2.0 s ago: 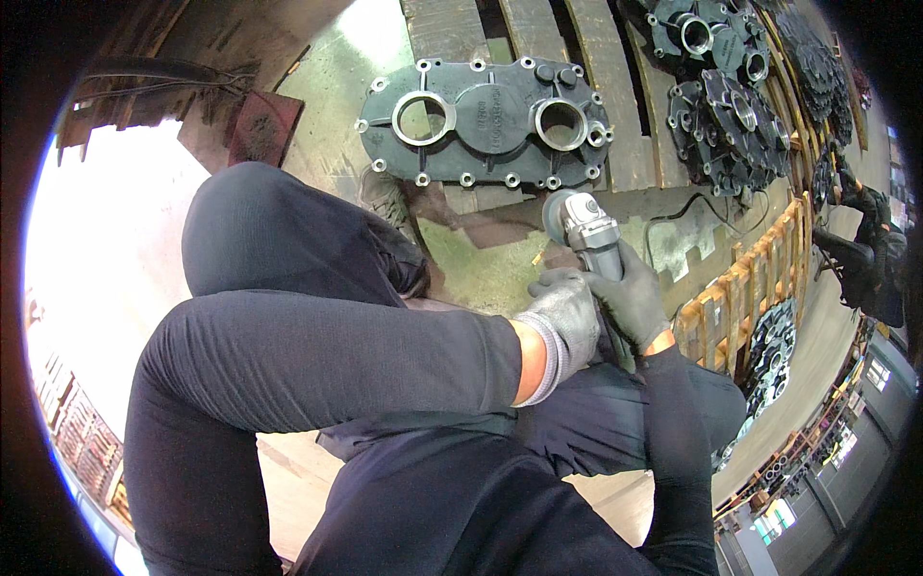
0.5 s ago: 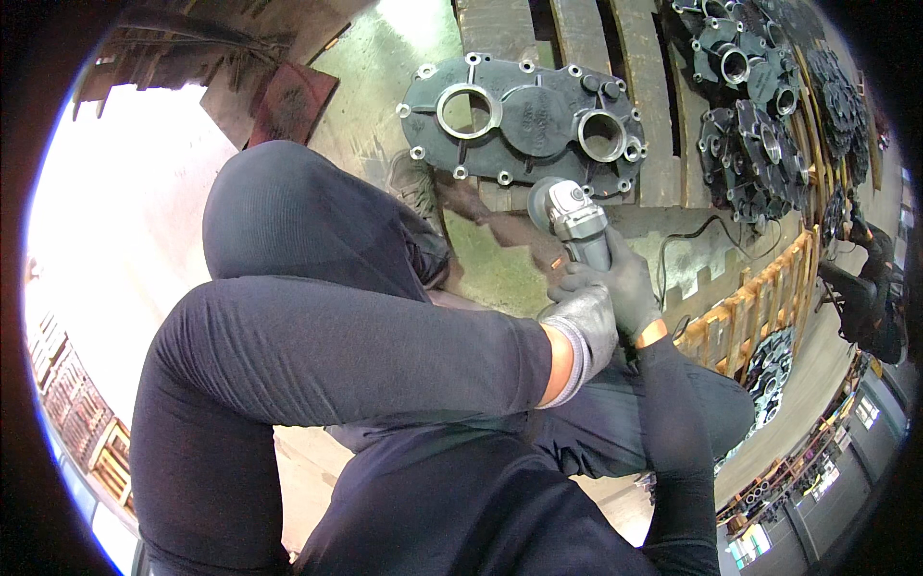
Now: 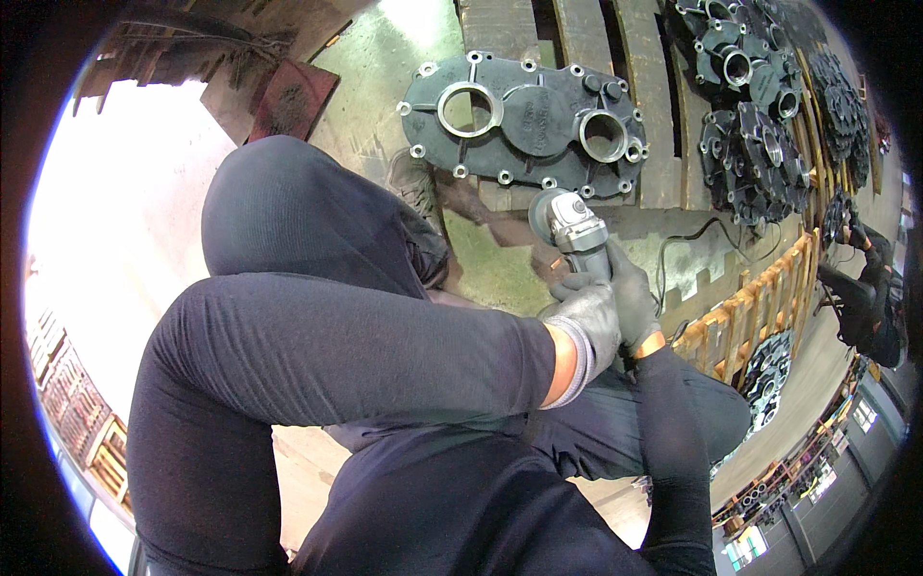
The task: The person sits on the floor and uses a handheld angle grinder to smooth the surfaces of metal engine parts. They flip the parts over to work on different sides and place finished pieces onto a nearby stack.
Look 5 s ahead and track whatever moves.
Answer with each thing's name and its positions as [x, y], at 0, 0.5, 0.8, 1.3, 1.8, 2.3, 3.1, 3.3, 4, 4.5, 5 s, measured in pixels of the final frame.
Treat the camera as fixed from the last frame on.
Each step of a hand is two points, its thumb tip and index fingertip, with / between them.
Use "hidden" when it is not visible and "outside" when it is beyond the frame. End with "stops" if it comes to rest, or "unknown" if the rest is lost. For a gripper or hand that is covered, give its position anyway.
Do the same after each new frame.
grey angle grinder: [587, 255] [585, 246] [585, 246] [565, 254] [547, 235] [548, 238] [552, 256] [551, 244] [545, 248] [513, 236] [510, 231]
left hand: [566, 339]/[563, 327] [565, 349]/[566, 336] [572, 344]/[570, 332] [561, 363]/[561, 351] [571, 357]/[565, 350] [569, 355]/[562, 349] [559, 343]/[551, 333] [571, 361]/[563, 350] [563, 344]/[559, 333] [572, 365]/[565, 355] [584, 357]/[572, 347]
right hand: [577, 269]/[590, 238] [578, 266]/[585, 237] [580, 260]/[586, 236] [553, 292]/[567, 241] [537, 263]/[557, 220] [540, 268]/[557, 219] [536, 288]/[552, 238] [540, 273]/[557, 230] [535, 278]/[546, 230] [505, 265]/[514, 214] [501, 262]/[511, 206]

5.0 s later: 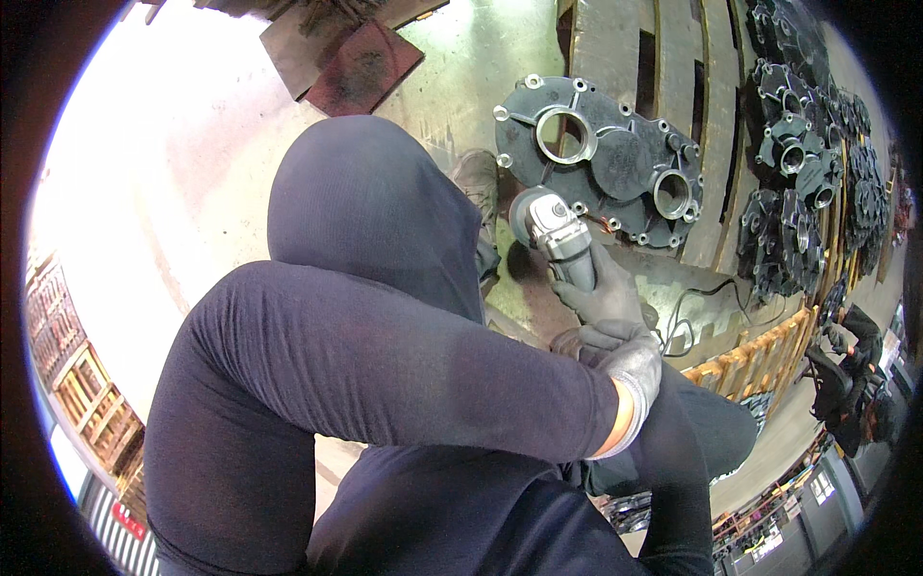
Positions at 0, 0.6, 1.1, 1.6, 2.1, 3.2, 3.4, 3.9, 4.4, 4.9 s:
grey angle grinder: [574, 261] [575, 261] [578, 265] [576, 271] [553, 238] [541, 225] [544, 224] [538, 195] [529, 192] [527, 198]
left hand: [610, 390]/[600, 378] [606, 384]/[594, 370] [602, 378]/[595, 370] [602, 379]/[597, 366] [591, 386]/[583, 368] [586, 373]/[585, 353] [586, 375]/[585, 355] [670, 422]/[659, 416] [678, 421]/[674, 411] [661, 430]/[663, 416]
right hand: [561, 288]/[579, 237] [561, 289]/[582, 239] [564, 292]/[584, 243] [562, 297]/[580, 261] [539, 265]/[560, 213] [528, 253]/[548, 208] [529, 251]/[550, 205] [521, 215]/[544, 172] [508, 207]/[535, 172] [507, 223]/[535, 183]

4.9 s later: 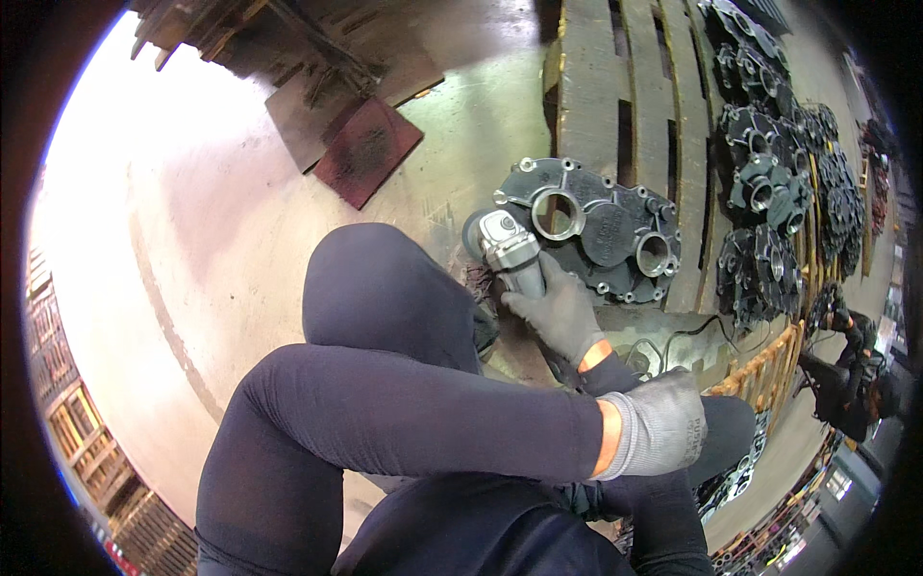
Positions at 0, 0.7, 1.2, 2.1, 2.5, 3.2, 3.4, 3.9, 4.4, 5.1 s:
grey angle grinder: [525, 274] [688, 323] [693, 302] [682, 334] [701, 309] [708, 323] [707, 343] [693, 341] [677, 328] [694, 318]
left hand: [660, 460]/[661, 447] [627, 444]/[622, 440] [635, 435]/[633, 430] [634, 432]/[629, 426] [634, 427]/[629, 423] [640, 429]/[634, 425] [641, 433]/[636, 426] [641, 421]/[640, 416] stops
right hand: [510, 298]/[531, 258] [674, 325]/[692, 308] [680, 306]/[699, 291] [672, 345]/[702, 310] [688, 318]/[702, 301] [700, 302]/[700, 302] [708, 316]/[696, 321] [686, 331]/[695, 324] [668, 343]/[693, 314] [690, 306]/[692, 294]

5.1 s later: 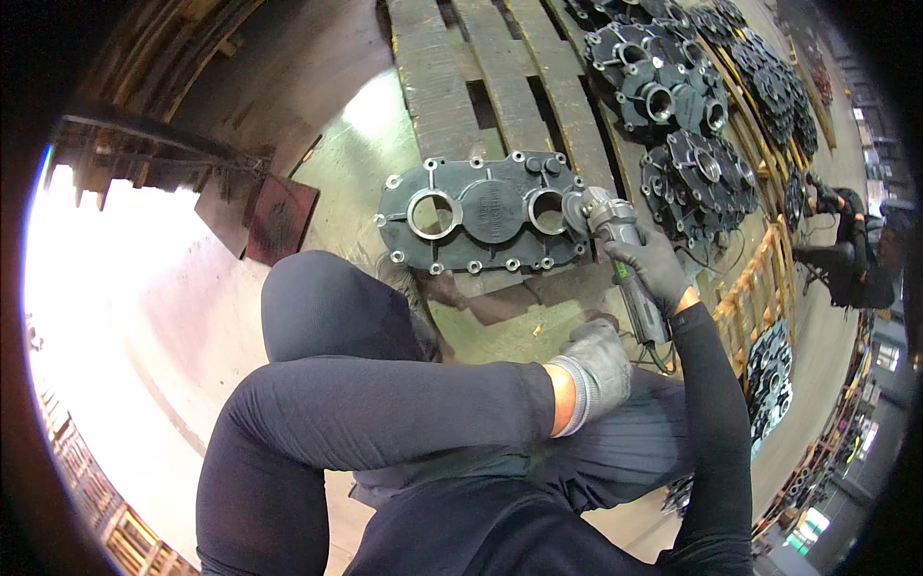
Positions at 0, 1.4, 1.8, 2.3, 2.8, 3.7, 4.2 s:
grey angle grinder: [625, 258] [634, 265] [613, 233] [622, 263] [584, 292] [604, 280] [633, 247]
left hand: [592, 388]/[592, 383] [598, 385]/[590, 381] [588, 381]/[587, 373] [592, 389]/[588, 379] [590, 391]/[591, 384] [594, 384]/[589, 370] [605, 375]/[602, 367]
right hand: [611, 247]/[614, 234] [635, 287]/[638, 237] [591, 232]/[602, 213] [605, 236]/[605, 239] [583, 281]/[575, 287] [604, 299]/[610, 248] [621, 267]/[643, 214]

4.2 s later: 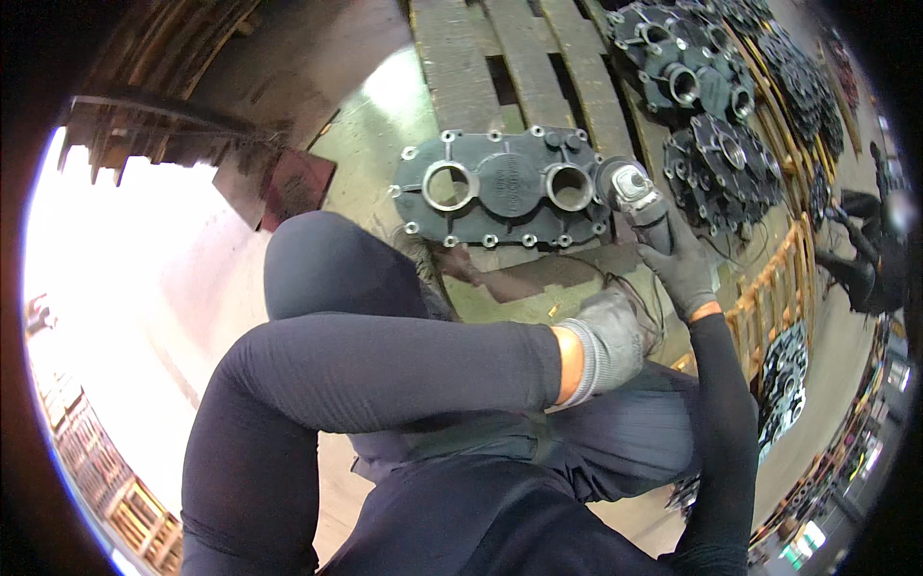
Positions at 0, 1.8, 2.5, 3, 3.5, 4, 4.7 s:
grey angle grinder: [653, 229] [481, 186] [487, 195] [478, 204] [530, 229] [534, 263] [503, 269]
left hand: [618, 360]/[616, 350] [569, 368]/[568, 359] [556, 375]/[558, 356] [565, 373]/[574, 353] [575, 372]/[581, 357] [583, 392]/[585, 386] [592, 383]/[586, 383]
right hand: [640, 249]/[665, 195] [455, 178]/[468, 168] [464, 213]/[482, 171] [482, 229]/[476, 180] [546, 256]/[524, 192] [514, 274]/[534, 248] [489, 276]/[503, 264]

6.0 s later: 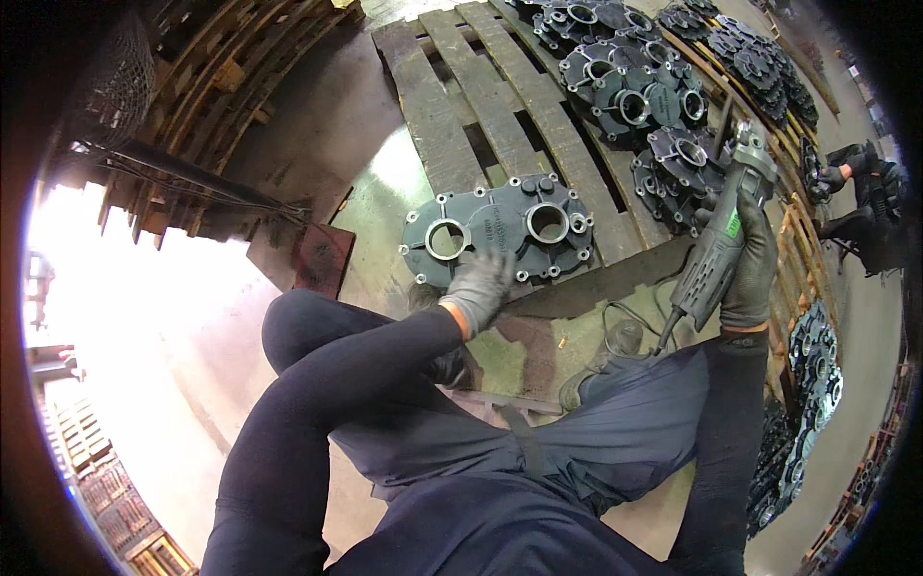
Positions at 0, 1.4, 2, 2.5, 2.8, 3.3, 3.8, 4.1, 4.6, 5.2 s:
grey angle grinder: [727, 226] [731, 259] [708, 247] [697, 252] [680, 239] [681, 252] [650, 227] [633, 206] [601, 174] [526, 184]
dark oval metal gearbox cover: [496, 232] [476, 189] [473, 208] [480, 202] [483, 196] [485, 192] [513, 221] stops
left hand: [494, 289]/[509, 254] [414, 227]/[419, 219] [427, 201]/[412, 212] [431, 189]/[417, 205] [478, 175]/[454, 170] [536, 206]/[532, 163] [550, 260]/[556, 246] [555, 333]/[552, 318] [576, 349]/[578, 338] [579, 358]/[585, 340]
right hand: [751, 201]/[726, 194] [745, 238]/[714, 245] [719, 224]/[701, 231] [703, 231]/[691, 238] [686, 221]/[678, 225] [681, 232]/[678, 233] [637, 203]/[636, 211] [617, 182]/[618, 191] [574, 154]/[582, 163] [492, 174]/[511, 178]

